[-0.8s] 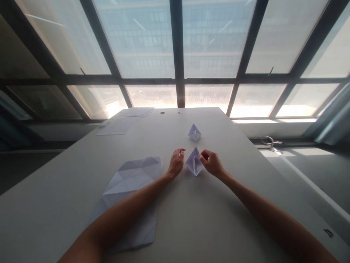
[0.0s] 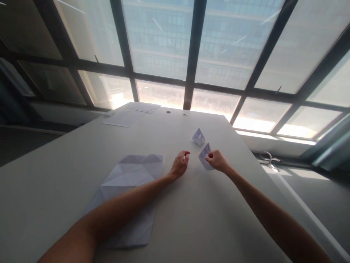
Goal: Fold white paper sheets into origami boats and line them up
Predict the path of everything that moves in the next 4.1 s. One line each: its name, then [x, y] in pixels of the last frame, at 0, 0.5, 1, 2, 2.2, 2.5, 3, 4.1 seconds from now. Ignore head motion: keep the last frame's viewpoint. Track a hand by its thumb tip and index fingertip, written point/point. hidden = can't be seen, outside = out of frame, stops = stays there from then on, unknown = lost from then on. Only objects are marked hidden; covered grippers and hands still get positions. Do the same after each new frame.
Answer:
white origami boat: [207, 157] [214, 141] [214, 140] stops
creased white paper sheet: [130, 188] [130, 188] [130, 188] [130, 188] [124, 201] [124, 199] [124, 199] [164, 167]
left hand: [187, 154]/[190, 154] [188, 156]/[191, 154] [188, 159]/[191, 156] [152, 161]/[156, 161] [151, 161]/[156, 161] [149, 159]/[153, 158] [152, 161]/[156, 161] [157, 182]/[164, 178]
right hand: [207, 158]/[209, 162] [215, 141]/[216, 144] unknown

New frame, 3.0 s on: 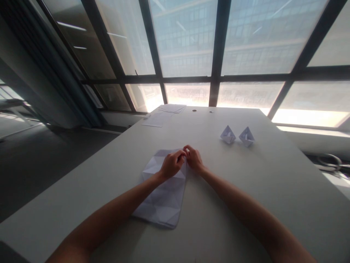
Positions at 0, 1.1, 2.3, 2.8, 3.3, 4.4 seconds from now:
creased white paper sheet: [164, 187] [196, 163] [249, 204] [238, 191] [242, 191] [246, 189]
left hand: [183, 156]/[186, 157] [188, 176]/[195, 174] [228, 177]/[232, 167] [229, 172]/[232, 163] [231, 183]/[237, 171] [232, 182]/[234, 166]
right hand: [184, 151]/[183, 153] [218, 139]/[216, 138] [236, 170]/[240, 160] [238, 170]/[238, 159] [246, 168]/[244, 158] [233, 176]/[233, 162]

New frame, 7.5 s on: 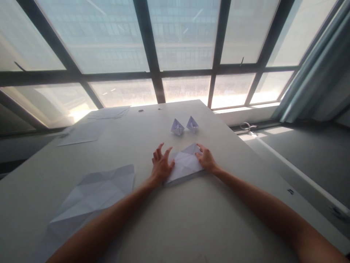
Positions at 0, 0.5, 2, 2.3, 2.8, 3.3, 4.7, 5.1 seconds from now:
left hand: [173, 159]/[172, 147] [187, 170]/[188, 156] [183, 167]/[181, 154] [186, 168]/[188, 156] [184, 169]/[187, 157] [185, 170]/[188, 158] [183, 167]/[186, 156] [183, 167]/[185, 156]
right hand: [196, 153]/[195, 144] [188, 162]/[184, 152] [194, 155]/[194, 145] [186, 166]/[181, 155] [188, 161]/[188, 151] [193, 157]/[196, 147] [202, 131]/[204, 128] [199, 134]/[199, 133]

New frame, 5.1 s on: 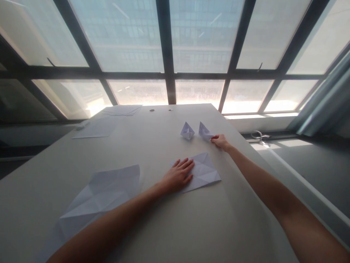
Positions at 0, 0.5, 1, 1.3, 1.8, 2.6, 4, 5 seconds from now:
creased white paper sheet: [197, 172] [197, 172] [197, 172] [193, 170] [194, 173] [192, 169] [193, 164] [195, 170]
right hand: [211, 141]/[211, 140] [204, 143]/[207, 141] [206, 142]/[207, 141] [199, 158]/[198, 149] [200, 163]/[198, 159] [198, 169]/[194, 166] [200, 160]/[206, 146] [205, 163]/[200, 160]

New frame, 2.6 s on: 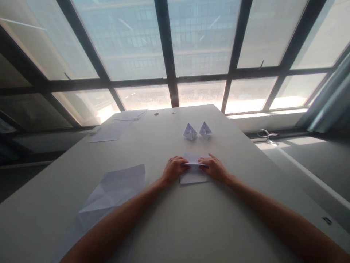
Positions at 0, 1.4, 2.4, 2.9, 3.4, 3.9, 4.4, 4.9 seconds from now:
left hand: [190, 167]/[190, 163] [187, 159]/[186, 154] [186, 158]/[186, 155] [186, 163]/[189, 160] [194, 173]/[197, 160] stops
right hand: [200, 167]/[196, 164] [201, 158]/[207, 145] [206, 161]/[202, 159] [203, 159]/[201, 159] [201, 162]/[198, 160] [197, 171]/[195, 159] stops

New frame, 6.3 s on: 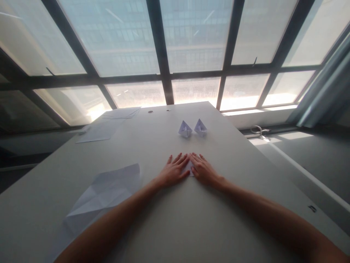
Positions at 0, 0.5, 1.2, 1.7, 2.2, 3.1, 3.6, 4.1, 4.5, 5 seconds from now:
left hand: [190, 171]/[190, 157] [188, 169]/[185, 155] [185, 169]/[192, 160] [183, 166]/[186, 156] [187, 168]/[188, 157] [188, 170]/[192, 157] [191, 176]/[192, 158] [190, 176]/[194, 161] [189, 170]/[194, 159] [190, 171]/[192, 157]

